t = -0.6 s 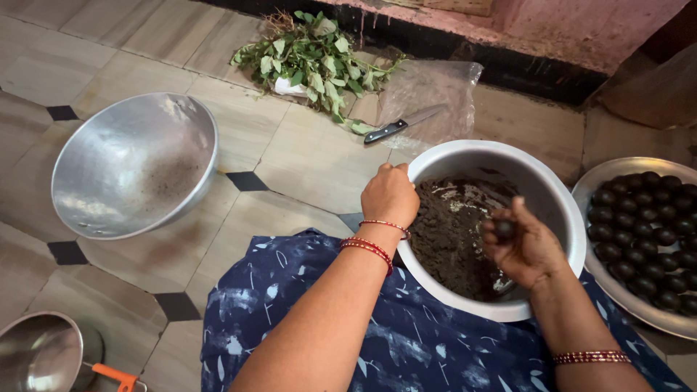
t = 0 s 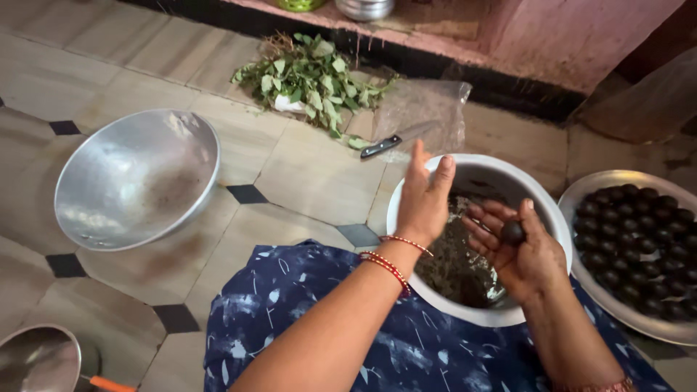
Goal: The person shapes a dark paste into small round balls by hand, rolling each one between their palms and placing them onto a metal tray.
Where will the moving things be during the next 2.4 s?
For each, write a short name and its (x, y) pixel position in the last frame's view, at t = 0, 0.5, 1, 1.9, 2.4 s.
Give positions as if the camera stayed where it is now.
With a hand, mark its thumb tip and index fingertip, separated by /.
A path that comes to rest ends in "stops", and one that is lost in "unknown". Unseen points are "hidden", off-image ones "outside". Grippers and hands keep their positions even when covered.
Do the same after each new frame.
small dark paste ball: (512, 232) (488, 234) (483, 231) (485, 228) (491, 235)
left hand: (455, 163)/(415, 140) (453, 179)/(494, 187) (434, 170)/(498, 188) (426, 182)/(485, 194) (428, 183)/(494, 202)
right hand: (528, 202)/(488, 214) (518, 165)/(543, 171) (515, 165)/(481, 176) (501, 162)/(510, 183) (503, 165)/(471, 185)

